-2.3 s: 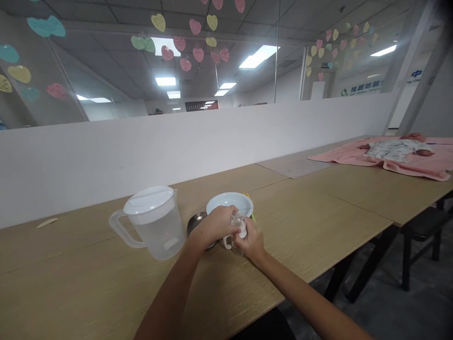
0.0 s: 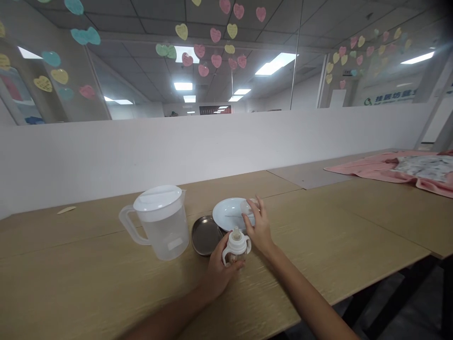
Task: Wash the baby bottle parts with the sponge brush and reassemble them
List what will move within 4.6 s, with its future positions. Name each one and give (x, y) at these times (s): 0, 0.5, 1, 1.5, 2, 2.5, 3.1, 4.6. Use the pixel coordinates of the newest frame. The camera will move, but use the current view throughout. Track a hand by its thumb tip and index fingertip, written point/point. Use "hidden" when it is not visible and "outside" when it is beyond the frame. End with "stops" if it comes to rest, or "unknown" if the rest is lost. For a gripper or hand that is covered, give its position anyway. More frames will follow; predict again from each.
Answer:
clear dome bottle cap: (247, 211) (240, 223) hidden hidden hidden hidden hidden (231, 220)
white screw collar ring: (237, 239) (237, 239) (236, 240) (238, 240) (239, 241) (240, 243) (248, 219) (244, 219)
clear silicone nipple: (237, 232) (237, 233) (237, 232) (238, 235) (239, 233) (241, 241) (257, 218) (249, 220)
right hand: (247, 217)/(246, 202) (247, 223)/(238, 221) (239, 228)/(235, 233) (233, 253)/(236, 235) (242, 247)/(227, 222) (249, 252)/(231, 221) (253, 226)/(247, 210) (241, 223)/(243, 213)

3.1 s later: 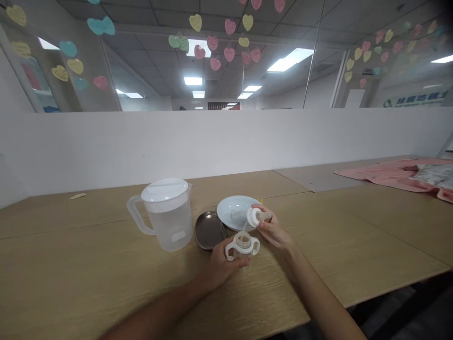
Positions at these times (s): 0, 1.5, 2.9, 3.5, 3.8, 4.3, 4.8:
white screw collar ring: (253, 217) (249, 217) (267, 217) (262, 217) (253, 220) (248, 222) (248, 222)
clear silicone nipple: (263, 216) (253, 218) (267, 208) hidden hidden hidden hidden
left hand: (252, 263)/(249, 246) (253, 263)/(250, 242) (253, 263)/(249, 243) (253, 263)/(249, 242) (253, 264)/(248, 240) (184, 203)/(172, 188) unknown
right hand: (259, 225)/(253, 208) (245, 220)/(248, 211) (272, 201)/(267, 203) (261, 207)/(260, 210) (253, 212)/(254, 218) (253, 215)/(252, 219) (256, 212)/(254, 215)

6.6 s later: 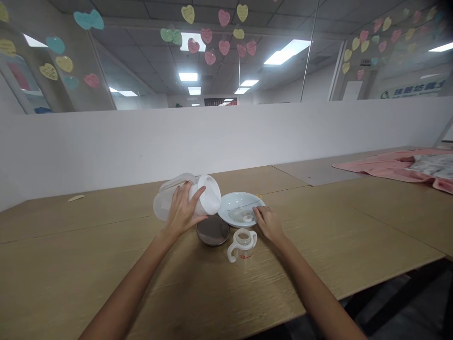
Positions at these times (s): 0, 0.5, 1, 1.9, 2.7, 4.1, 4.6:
translucent pitcher with white lid: (188, 198) (192, 197) (200, 199) (205, 210) (189, 193) (169, 205) (173, 209)
left hand: (208, 215)/(203, 188) (210, 214)/(203, 186) (208, 210)/(182, 168) (222, 236)/(225, 197) (199, 209)/(176, 168) (181, 194)/(141, 181) (185, 198)/(148, 185)

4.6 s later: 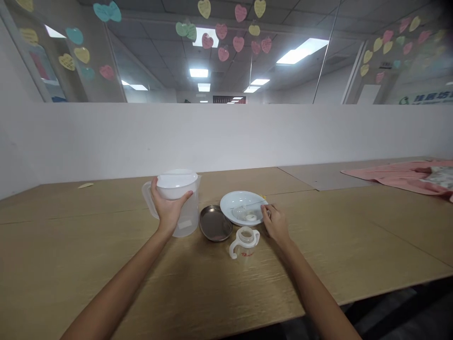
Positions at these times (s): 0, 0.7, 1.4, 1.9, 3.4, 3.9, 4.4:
yellow sponge brush with green handle: (265, 198) (265, 198) (268, 214) (269, 212) (274, 189) stops
left hand: (190, 192)/(156, 177) (185, 198)/(156, 181) (251, 209)/(245, 212) (253, 215)/(250, 214) unknown
right hand: (265, 207)/(262, 211) (265, 218)/(268, 220) (266, 217)/(267, 219) (267, 216)/(267, 219) (278, 203)/(276, 199) stops

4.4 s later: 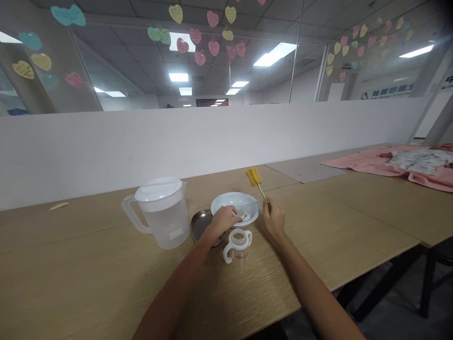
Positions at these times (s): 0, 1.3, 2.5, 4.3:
bottle straw with white weight: hidden (227, 191) (213, 182) (205, 230)
yellow sponge brush with green handle: (260, 189) (243, 200) (239, 206) (251, 195)
left hand: (240, 221)/(239, 216) (219, 185)/(223, 187) (206, 177)/(209, 179) (208, 193)/(208, 191)
right hand: (266, 202)/(264, 198) (253, 210)/(250, 211) (251, 212)/(249, 215) (260, 204)/(260, 214)

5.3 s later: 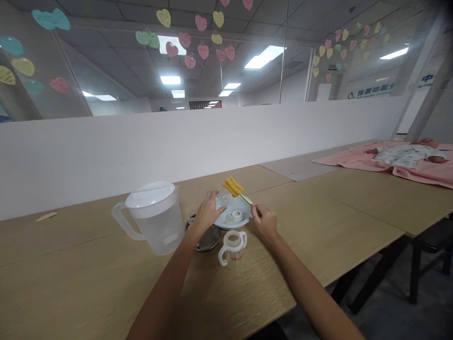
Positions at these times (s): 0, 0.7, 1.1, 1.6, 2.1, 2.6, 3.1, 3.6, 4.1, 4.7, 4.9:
clear dome bottle cap: (223, 199) (218, 183) (232, 195) (215, 190) (209, 211) (204, 232) stops
left hand: (226, 207)/(222, 195) (213, 184)/(206, 174) (233, 202)/(235, 186) (215, 192)/(213, 181) unknown

